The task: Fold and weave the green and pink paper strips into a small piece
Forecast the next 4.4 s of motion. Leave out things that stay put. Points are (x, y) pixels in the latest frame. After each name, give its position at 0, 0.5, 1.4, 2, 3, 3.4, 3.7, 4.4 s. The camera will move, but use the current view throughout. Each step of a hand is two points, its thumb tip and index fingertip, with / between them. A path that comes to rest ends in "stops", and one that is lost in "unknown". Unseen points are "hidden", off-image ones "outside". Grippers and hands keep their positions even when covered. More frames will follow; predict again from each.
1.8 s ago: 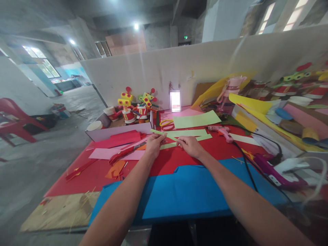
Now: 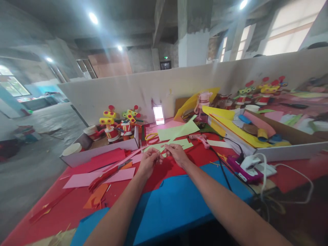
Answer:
folded light green paper strip: (176, 136) (175, 138) (159, 147) (154, 147) (156, 147) (171, 144) (174, 142) (180, 139)
left hand: (162, 152)/(158, 153) (152, 149)/(150, 148) (152, 149)/(152, 161) (149, 148)/(149, 161) (154, 148)/(156, 156) (156, 149)/(159, 159) (154, 148)/(156, 156) (158, 150)/(159, 157)
right hand: (164, 144)/(164, 150) (170, 138)/(171, 145) (167, 141)/(170, 151) (174, 136)/(177, 145) (161, 147)/(160, 151) (164, 144)/(166, 151) (168, 141)/(170, 148) (158, 150)/(159, 155)

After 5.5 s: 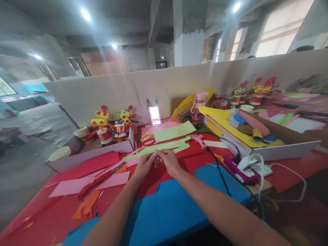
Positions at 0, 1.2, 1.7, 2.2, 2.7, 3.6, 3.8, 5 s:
folded light green paper strip: (156, 150) (139, 156) (125, 159) (132, 158) (135, 154) (148, 154) (149, 155) (158, 147)
left hand: (156, 154)/(156, 162) (149, 152)/(149, 163) (147, 153)/(145, 166) (147, 158)/(146, 166) (154, 160)/(151, 170) (144, 150)/(145, 159) (139, 149)/(141, 156) (136, 154)/(135, 152)
right hand: (157, 149)/(158, 156) (158, 150)/(160, 156) (159, 149)/(162, 155) (165, 143)/(164, 152) (153, 163)/(155, 169) (159, 159)/(160, 165) (159, 159)/(162, 165) (180, 136)/(179, 138)

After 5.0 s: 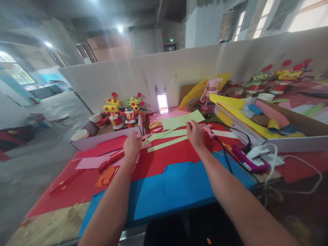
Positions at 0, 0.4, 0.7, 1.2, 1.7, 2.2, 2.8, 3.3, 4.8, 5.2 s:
flat light green paper strip: (168, 143) (173, 140) (189, 139) (204, 153) (203, 152) (205, 153) (201, 157) (196, 148) stops
left hand: (144, 138)/(143, 137) (157, 144)/(159, 147) (167, 146)/(166, 149) (160, 141)/(162, 140) (159, 143)/(161, 142) (161, 144)/(162, 145) (161, 142)/(160, 144) (162, 141)/(159, 142) (163, 141)/(163, 142) (163, 140)/(163, 142)
right hand: (188, 124)/(186, 126) (178, 130)/(176, 132) (165, 140)/(165, 144) (164, 139)/(167, 143) (165, 140)/(169, 144) (164, 143)/(168, 146) (162, 142)/(163, 143) stops

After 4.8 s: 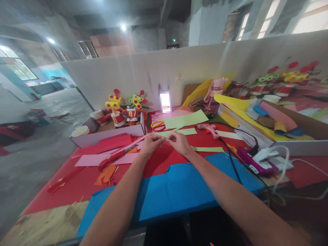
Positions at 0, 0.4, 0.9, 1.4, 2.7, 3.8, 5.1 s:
left hand: (166, 139)/(165, 141) (166, 139)/(165, 141) (164, 138)/(164, 140) (164, 137)/(160, 136) (165, 138)/(165, 138) (165, 138)/(164, 140) (159, 133)/(157, 134)

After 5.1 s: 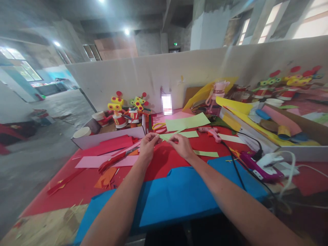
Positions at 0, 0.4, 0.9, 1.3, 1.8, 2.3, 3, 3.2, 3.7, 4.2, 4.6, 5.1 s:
flat light green paper strip: (202, 153) (201, 153) (202, 152) (202, 152) (201, 151) (202, 151) (202, 150) (202, 151) (199, 149) stops
left hand: (161, 135)/(159, 137) (161, 135)/(159, 136) (161, 134)/(159, 136) (169, 140)/(166, 145) (163, 138)/(161, 142) (168, 139)/(165, 142) (162, 137)/(161, 136) (163, 136)/(161, 137) (165, 137)/(164, 139) (165, 136)/(163, 137) (164, 136)/(161, 137) (168, 140)/(165, 144)

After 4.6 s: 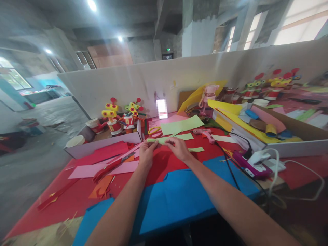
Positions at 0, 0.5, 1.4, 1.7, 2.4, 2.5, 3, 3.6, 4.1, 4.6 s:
flat light green paper strip: (193, 150) (192, 150) (194, 152) (196, 155) (193, 153) (196, 159) (196, 155) (192, 153) stops
left hand: (159, 141)/(157, 142) (163, 144)/(160, 149) (162, 142)/(160, 147) (158, 141)/(157, 144) (159, 141)/(158, 147) (160, 141)/(158, 146) (160, 141)/(158, 146) (159, 142)/(156, 148) (159, 142)/(157, 148) (160, 142)/(159, 143)

